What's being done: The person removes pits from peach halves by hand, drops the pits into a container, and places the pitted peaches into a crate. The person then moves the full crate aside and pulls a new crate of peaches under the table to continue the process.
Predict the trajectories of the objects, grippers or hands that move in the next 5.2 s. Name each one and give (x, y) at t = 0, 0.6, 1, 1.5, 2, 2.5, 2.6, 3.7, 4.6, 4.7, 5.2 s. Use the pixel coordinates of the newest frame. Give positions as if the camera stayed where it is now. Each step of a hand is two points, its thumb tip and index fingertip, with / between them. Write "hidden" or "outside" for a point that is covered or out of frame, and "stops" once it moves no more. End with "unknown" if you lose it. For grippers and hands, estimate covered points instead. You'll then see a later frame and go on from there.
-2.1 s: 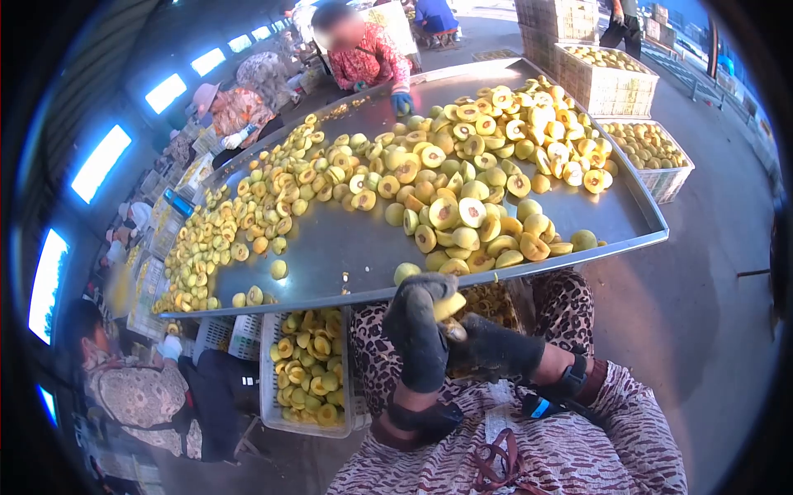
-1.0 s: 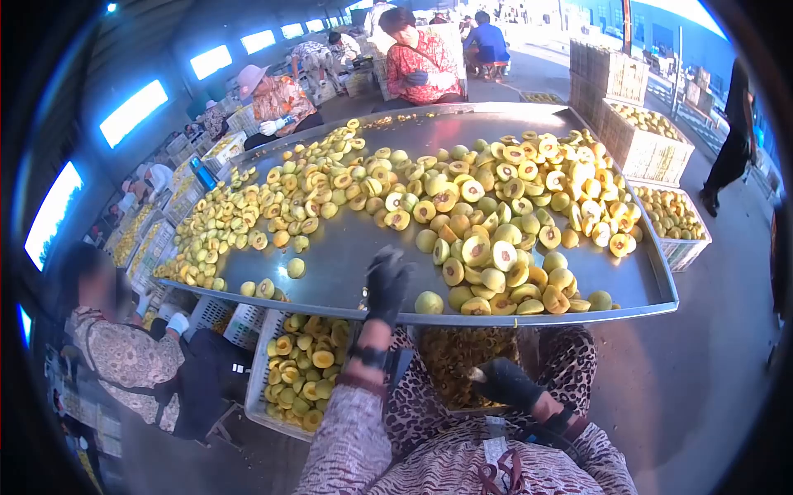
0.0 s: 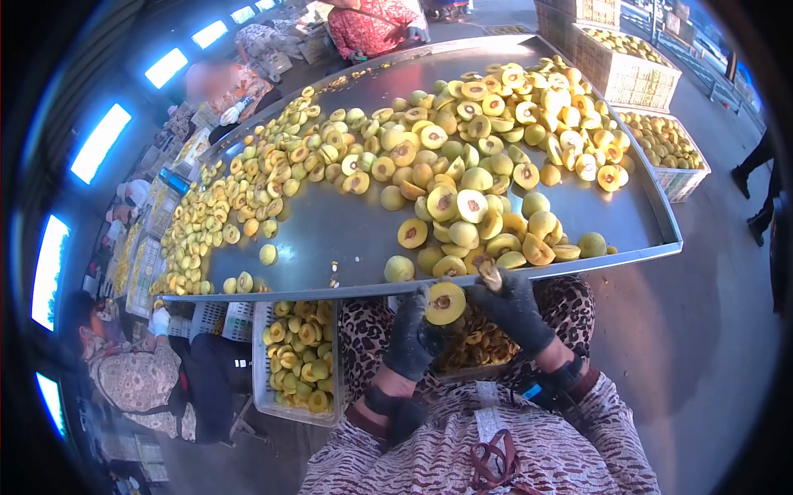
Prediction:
pitting knife with wooden handle: (489, 275) (473, 304) (472, 338) (465, 346) (490, 285) (444, 309) (450, 305) (428, 375) (446, 313) (432, 303) (438, 305)
yellow peach half: (444, 303) (464, 293) (474, 323) hidden hidden hidden hidden hidden hidden hidden hidden
yellow peach half: (399, 269) (399, 269) (399, 269) (399, 269) (394, 252) (416, 295) (429, 294) (342, 356) hidden hidden hidden
yellow peach half: (413, 233) (413, 233) (413, 233) (413, 233) (413, 233) (413, 233) (413, 233) (413, 233) (391, 259) (409, 277) (424, 296)
left hand: (420, 290)/(444, 285) (449, 289)/(460, 275) (461, 293)/(476, 303) (292, 309)/(291, 307) (395, 252)/(392, 242) (386, 290)/(415, 272) (406, 292)/(422, 270) (305, 332)/(336, 343) (386, 263)/(396, 247) (382, 281)/(400, 259) (387, 281)/(419, 272)
right hand: (474, 294)/(475, 293) (457, 321)/(458, 314) (454, 353)/(446, 335) (459, 364)/(464, 360) (469, 322)/(469, 321) (431, 332)/(433, 326) (436, 326)/(437, 322) (429, 394)/(425, 387) (438, 333)/(443, 329) (426, 327)/(427, 321) (422, 321)/(423, 310)

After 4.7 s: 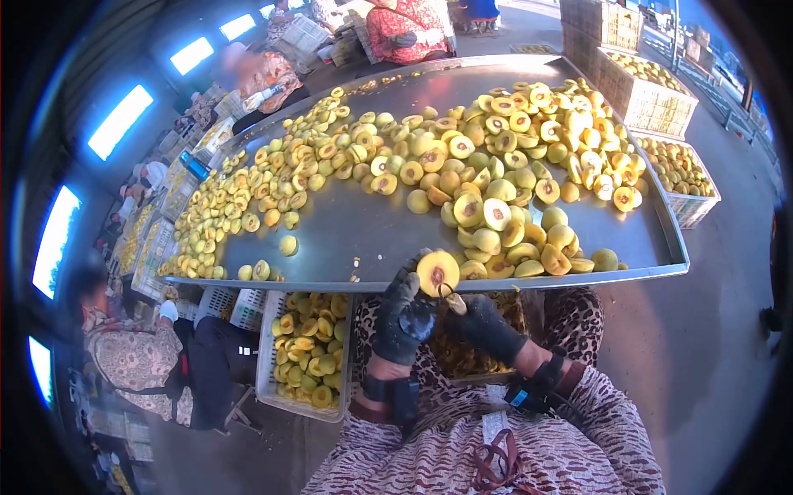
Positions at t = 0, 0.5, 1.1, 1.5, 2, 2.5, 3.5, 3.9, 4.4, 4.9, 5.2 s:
pitting knife with wooden handle: (455, 302) (460, 305) (446, 368) (470, 343) (494, 303) (489, 296) (466, 342) (482, 341) (506, 337) (518, 290) (527, 291)
yellow peach half: (437, 273) (452, 292) (426, 337) hidden hidden hidden hidden hidden hidden hidden hidden
yellow peach half: (419, 202) (419, 202) (419, 202) (419, 202) (435, 222) (480, 280) (475, 322) hidden hidden hidden hidden
yellow peach half: hidden hidden hidden hidden hidden hidden hidden hidden hidden (487, 267) (506, 285)
left hand: (412, 275)/(429, 256) (418, 274)/(448, 269) (390, 288)/(412, 318) (384, 219)/(373, 210) (424, 224)/(431, 210) (462, 269)/(479, 257) (457, 295)/(472, 306) (301, 313)/(304, 311) (457, 208)/(453, 204) (477, 273)/(483, 247) (503, 282)/(509, 269)
right hand: (447, 324)/(448, 319) (443, 319)/(445, 309) (447, 384)/(442, 375) (476, 352)/(479, 348) (481, 318)/(482, 315) (476, 311)/(475, 306) (450, 373)/(431, 351) (476, 336)/(480, 330) (502, 344)/(505, 343) (495, 305)/(496, 296) (508, 296)/(513, 283)

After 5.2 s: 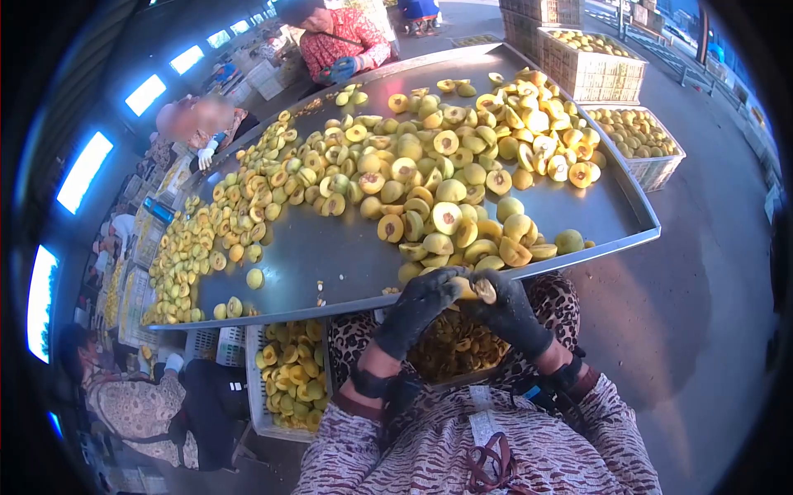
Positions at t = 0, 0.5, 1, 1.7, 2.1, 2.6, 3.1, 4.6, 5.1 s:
pitting knife with wooden handle: (484, 291) (474, 302) (464, 310) (463, 318) (467, 320) (454, 339) (438, 372) (457, 314) (430, 317)
yellow peach half: (462, 288) (457, 284) (449, 296) (452, 303) (458, 309) (452, 319) (439, 348) hidden hidden
orange-yellow peach half: (390, 228) (390, 228) (390, 228) (390, 228) (390, 228) (390, 228) (390, 228) (350, 240) (409, 300)
left hand: (457, 287)/(463, 272) (447, 297)/(445, 275) (424, 288)/(447, 275) (416, 287)/(441, 282) (431, 295)/(455, 292) (440, 307)/(442, 294) (426, 325)/(436, 334) (343, 234)/(349, 228) (375, 289)/(399, 273)
right hand: (465, 299)/(469, 285) (459, 323)/(456, 314) (450, 329)/(447, 325) (441, 331)/(444, 322) (447, 331)/(452, 320) (435, 350)/(432, 340) (425, 376)/(414, 379) (455, 327)/(457, 322) (431, 322)/(430, 324)

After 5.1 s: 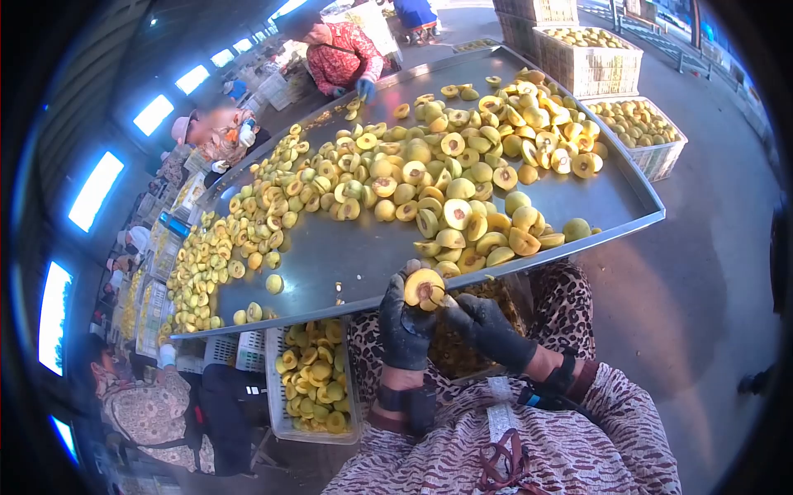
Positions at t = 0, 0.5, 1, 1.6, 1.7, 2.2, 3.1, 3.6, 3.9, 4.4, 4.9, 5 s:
pitting knife with wooden handle: (445, 301) (449, 304) (461, 320) (409, 369) (417, 366) (451, 287) (433, 250) (374, 282) stops
orange-yellow peach half: (424, 288) (432, 301) (442, 325) (383, 337) (344, 337) hidden hidden hidden hidden hidden hidden hidden
white plastic crate for unpitted peach halves: hidden hidden (661, 399) (661, 399) (661, 399) (661, 399) (661, 399) (661, 399) (627, 411) (633, 412) (644, 417) (646, 413)
left hand: (392, 281)/(414, 266) (393, 285)/(421, 277) (409, 294)/(442, 309) (332, 303)/(364, 321) (302, 317)/(327, 325) (357, 265)/(361, 254) (316, 296)/(331, 286) (559, 268)/(566, 261) (638, 352)/(637, 343) (602, 373)/(600, 358) (604, 370)/(602, 366) (605, 368)/(603, 364)
right hand: (446, 309)/(446, 313) (445, 326)/(446, 318) (459, 340)/(445, 335) (416, 380)/(399, 374) (425, 374)/(413, 365) (504, 302)/(507, 290) (446, 274)/(451, 260) (661, 373)/(679, 369) (607, 475)/(618, 476) (625, 465)/(627, 465) (639, 463)/(638, 466) (644, 460)/(643, 463)

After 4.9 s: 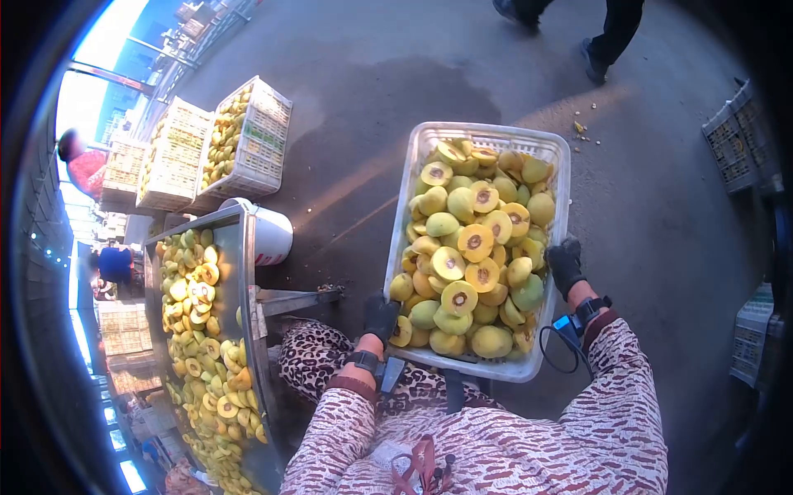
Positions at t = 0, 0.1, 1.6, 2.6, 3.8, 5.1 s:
white plastic crate for unpitted peach halves: (477, 250) (474, 247) (414, 209) (423, 178) (126, 384) (130, 390)
left hand: (397, 301)/(395, 298) (395, 299)/(394, 296) (271, 401)/(250, 383) (278, 406)/(258, 384) (154, 438)/(143, 426) (170, 422)/(175, 419)
right hand: (549, 247)/(554, 245) (546, 240)/(552, 238) (454, 289)/(457, 281) (445, 315)/(452, 292) (143, 417)/(138, 407) (125, 391)/(120, 363)

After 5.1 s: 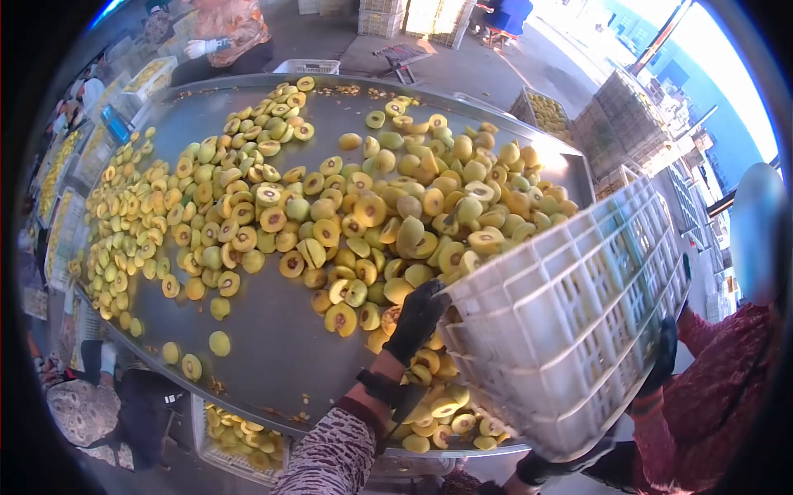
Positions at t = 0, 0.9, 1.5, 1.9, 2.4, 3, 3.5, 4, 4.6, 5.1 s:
pitting knife with wooden handle: (355, 424) (355, 424) (355, 424) (355, 424) (353, 433) (370, 440) (355, 438) (365, 439) (368, 439) (402, 455)
white plastic crate for unpitted peach halves: (567, 319) (503, 210) (669, 403) (669, 403) (669, 403) hidden hidden hidden hidden hidden
white plastic crate of pitted peach halves: (243, 439) (243, 439) (243, 439) (243, 439) (243, 439) (249, 452) (241, 444) (247, 451) (257, 448) (256, 452)
left hand: (448, 297)/(444, 295) (394, 260)/(411, 257) (373, 379)/(378, 363) (248, 474)/(251, 481) (274, 455)/(284, 461) (262, 479)/(271, 480) (267, 480)/(273, 487) (264, 479)/(272, 483) (269, 476)/(270, 470) (265, 467)/(264, 459)
right hand: (601, 432)/(618, 414) (544, 441)/(568, 415) (476, 475)/(483, 467) (408, 463)/(414, 446) (380, 451)/(370, 434) (389, 459)/(387, 443) (369, 442)/(362, 431) (382, 445)/(377, 433) (383, 456)/(385, 447) (412, 469)/(416, 464)

